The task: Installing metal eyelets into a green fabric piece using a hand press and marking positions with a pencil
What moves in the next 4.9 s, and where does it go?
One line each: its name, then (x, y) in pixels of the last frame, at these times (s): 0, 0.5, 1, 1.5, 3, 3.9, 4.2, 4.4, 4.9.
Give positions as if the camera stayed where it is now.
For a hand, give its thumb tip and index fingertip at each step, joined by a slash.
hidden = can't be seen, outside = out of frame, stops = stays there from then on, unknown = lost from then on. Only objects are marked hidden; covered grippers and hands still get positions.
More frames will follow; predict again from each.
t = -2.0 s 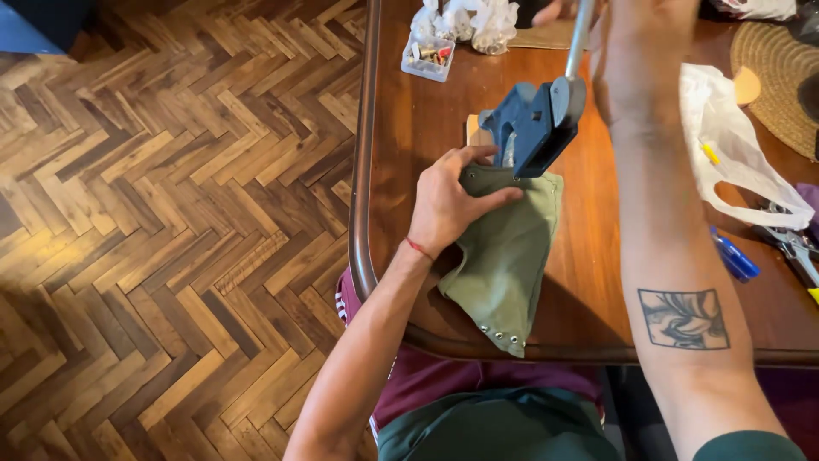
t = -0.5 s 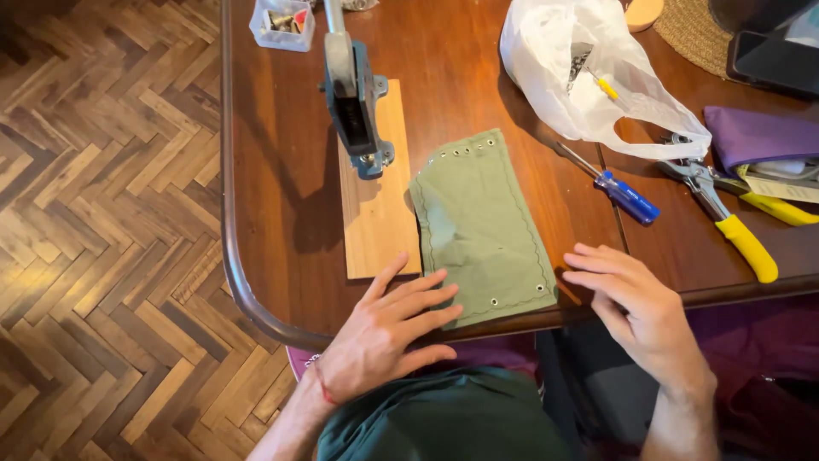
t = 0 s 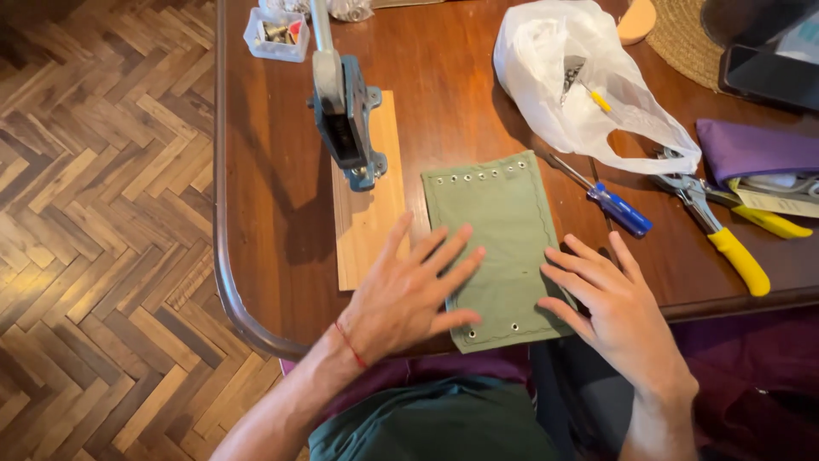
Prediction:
yellow-tipped mechanical pencil: (604, 106) (604, 106) (604, 106) (614, 98) (503, 327) (493, 322) (497, 324) (494, 324) (488, 347)
left hand: (482, 319)/(480, 246) (455, 237)/(421, 220) (466, 287)/(445, 272) (468, 284)/(450, 280) (458, 318)/(462, 272) (459, 316)/(462, 270) (451, 319)/(463, 267) (453, 311)/(460, 266) (457, 311)/(458, 268)
right hand: (540, 303)/(537, 268) (607, 215)/(627, 187) (683, 141)/(678, 131) (607, 104)/(616, 98) (482, 320)/(484, 315) (477, 321)/(477, 319) (478, 322)/(482, 322) (480, 321)/(484, 322) (478, 335)/(478, 330)

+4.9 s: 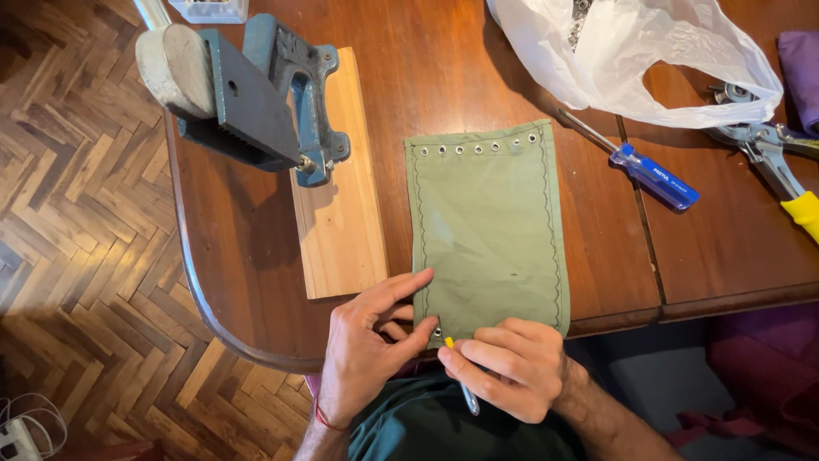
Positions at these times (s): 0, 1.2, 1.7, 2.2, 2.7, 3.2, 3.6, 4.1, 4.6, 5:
green fabric piece with eyelets: (486, 233) (483, 234) (485, 235) (485, 234) (483, 239) (481, 237) (479, 237) (476, 238) (476, 243) (474, 249)
yellow-tipped mechanical pencil: (461, 371) (458, 357) (450, 359) (449, 355) (485, 346) (469, 339) (454, 336) (458, 332) (589, 331) (608, 292)
left hand: (433, 321)/(432, 272) (430, 323)/(429, 274) (432, 320)/(431, 276) (433, 322)/(430, 273) (432, 326)/(434, 267) (432, 328)/(428, 264) (431, 329)/(426, 265) (436, 329)/(421, 263) (425, 327)/(410, 261) (429, 327)/(420, 283)
right hand: (449, 358)/(447, 353) (447, 346)/(446, 335) (445, 348)/(443, 345) (444, 347)/(442, 343) (471, 335)/(472, 324) (458, 329)/(455, 321) (446, 328)/(443, 321) (450, 331)/(449, 319) (569, 323)/(572, 308) (586, 295)/(603, 286)

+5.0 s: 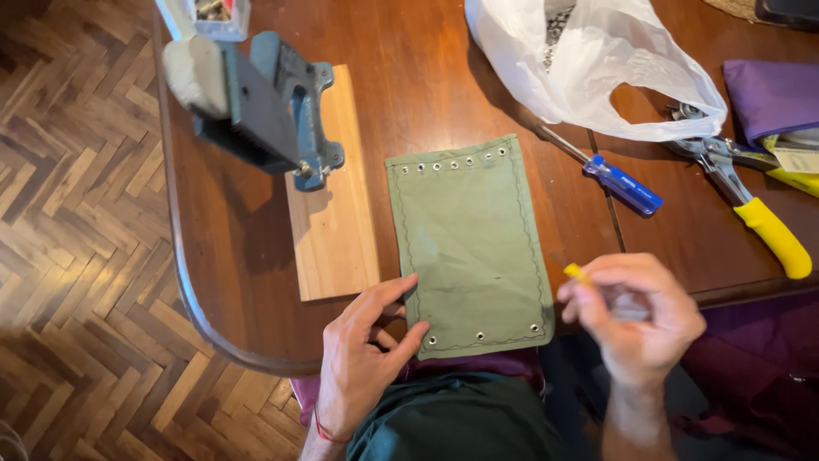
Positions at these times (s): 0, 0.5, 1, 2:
yellow-tipped mechanical pencil: (592, 284) (484, 355) (483, 356) (456, 344)
left hand: (425, 324)/(417, 282) (434, 329)/(425, 265) stops
right hand: (573, 290)/(588, 281) (474, 354)/(479, 340) (474, 358)/(482, 344) (453, 352)/(462, 345)

